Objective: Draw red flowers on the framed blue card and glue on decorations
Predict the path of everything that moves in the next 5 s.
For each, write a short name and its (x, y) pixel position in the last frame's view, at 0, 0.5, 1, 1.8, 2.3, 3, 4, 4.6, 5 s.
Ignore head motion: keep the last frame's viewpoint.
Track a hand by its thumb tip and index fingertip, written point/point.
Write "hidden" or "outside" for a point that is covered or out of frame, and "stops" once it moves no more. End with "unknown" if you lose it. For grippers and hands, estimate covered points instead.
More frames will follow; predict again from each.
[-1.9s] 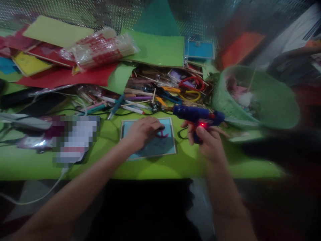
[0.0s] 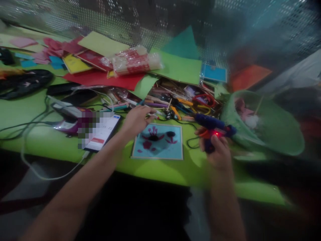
blue hot glue gun: (214, 126) (212, 125) (227, 154) (199, 154) stops
small black round decoration: hidden hidden (164, 106) (160, 109) (155, 113) (159, 112) (157, 111) (160, 110) (161, 113)
left hand: (154, 116)/(155, 112) (167, 114)/(170, 114) (165, 108)/(167, 107) (162, 113)/(161, 108) (163, 117)/(161, 111) (162, 115)/(162, 110) (161, 113)/(161, 111) (159, 114)/(162, 109) (159, 117)/(164, 112)
right hand: (211, 134)/(202, 134) (205, 132)/(201, 130) (224, 158)/(221, 159) (214, 146)/(215, 146) (162, 112)/(159, 110) (162, 114)/(162, 114) (161, 114)/(160, 117) (161, 113)/(164, 116) (163, 116)/(165, 119)

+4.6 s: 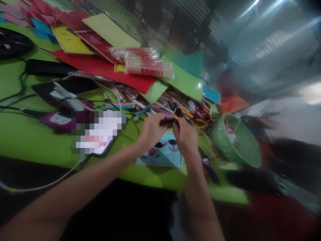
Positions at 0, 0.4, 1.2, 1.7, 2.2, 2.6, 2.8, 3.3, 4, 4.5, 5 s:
left hand: (172, 124)/(175, 119) (170, 125)/(176, 122) (170, 126)/(176, 121) (174, 126)/(177, 122) (176, 125)/(175, 119) (173, 120)/(171, 114) (171, 118)/(170, 114) (173, 120)/(173, 114) (176, 125)/(177, 118) stops
right hand: (174, 123)/(173, 125) (173, 125)/(172, 128) (174, 124)/(173, 129) (177, 127)/(177, 133) (179, 124)/(178, 134) (169, 142)/(168, 152) (112, 209)/(127, 206) (176, 130)/(175, 127) (179, 123)/(180, 131) (179, 125)/(180, 131) (176, 124)/(179, 132)

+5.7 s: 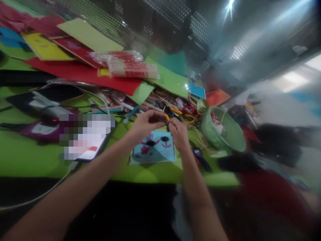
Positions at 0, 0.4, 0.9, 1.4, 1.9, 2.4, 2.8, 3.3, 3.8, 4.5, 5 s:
blue hot glue gun: (198, 153) (196, 154) (196, 157) (224, 151) (212, 124) (187, 128) stops
right hand: (170, 123)/(170, 130) (203, 155)/(203, 153) (201, 166)/(201, 159) (217, 162)/(219, 155) (206, 135)/(198, 131) (186, 134)/(181, 134) (184, 135)/(180, 135) stops

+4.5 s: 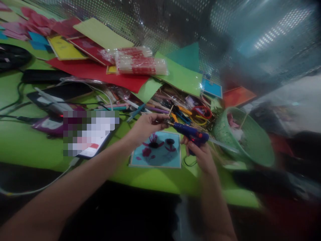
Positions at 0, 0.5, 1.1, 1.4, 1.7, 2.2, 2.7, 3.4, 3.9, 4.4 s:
blue hot glue gun: (191, 134) (191, 133) (192, 133) (192, 133) (191, 133) (191, 133) (191, 133) (192, 133) (191, 133) (201, 132)
right hand: (187, 141)/(186, 143) (187, 141)/(186, 142) (188, 140)/(186, 142) (187, 141)/(186, 144) (187, 141)/(185, 142) (187, 140)/(185, 141) (187, 141)/(185, 142) (188, 140)/(186, 142) (187, 141)/(186, 142) (198, 139)/(190, 143)

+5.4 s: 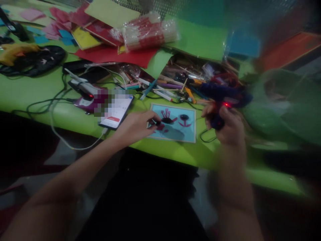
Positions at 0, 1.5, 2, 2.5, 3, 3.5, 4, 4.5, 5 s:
blue hot glue gun: (223, 98) (225, 97) (227, 96) (225, 96) (227, 96) (232, 95) (248, 90) (244, 92) (225, 100)
small black round decoration: (156, 123) (159, 127) stops
left hand: (156, 126)/(159, 122) (157, 127)/(161, 123) (159, 133)/(164, 127) (158, 133)/(164, 128) (155, 133)/(162, 126) (157, 133)/(163, 128) (173, 102)/(177, 100) (185, 91)/(188, 93) (182, 97)/(187, 95)
right hand: (223, 106)/(209, 113) (222, 107)/(210, 113) (224, 106)/(211, 111) (223, 105)/(211, 111) (225, 105)/(212, 110) (229, 104)/(214, 109) (237, 98)/(224, 101) (228, 100)/(231, 100) (219, 108)/(221, 108)

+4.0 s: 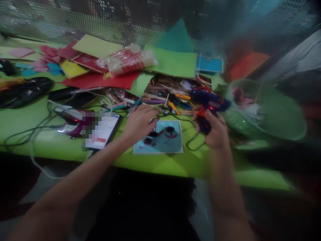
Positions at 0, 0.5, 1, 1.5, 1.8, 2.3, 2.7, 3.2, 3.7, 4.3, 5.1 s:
blue hot glue gun: (209, 104) (212, 103) (201, 110) (237, 126) (238, 126) (210, 125) (205, 125) (202, 124) (199, 124) stops
small black round decoration: hidden hidden (172, 106) (188, 113) (199, 133) (197, 134) (195, 134) (173, 114) (160, 105) (163, 111) (162, 112)
left hand: (157, 117)/(161, 114) (168, 105)/(171, 107) (167, 110)/(172, 108) (183, 118)/(186, 114) (197, 142)/(198, 135) (193, 147)/(196, 147) (195, 142)/(197, 138) (175, 117)/(177, 113) (162, 107)/(165, 102) (161, 114)/(166, 108) (164, 113)/(165, 109)
right hand: (205, 110)/(197, 112) (203, 111)/(206, 110) (199, 117)/(201, 117) (232, 133)/(232, 134) (233, 134)/(235, 137) (208, 126)/(211, 131) (207, 127)/(212, 132) (176, 117)/(175, 109) (160, 106)/(162, 105) (162, 113)/(164, 113) (162, 112)/(164, 113)

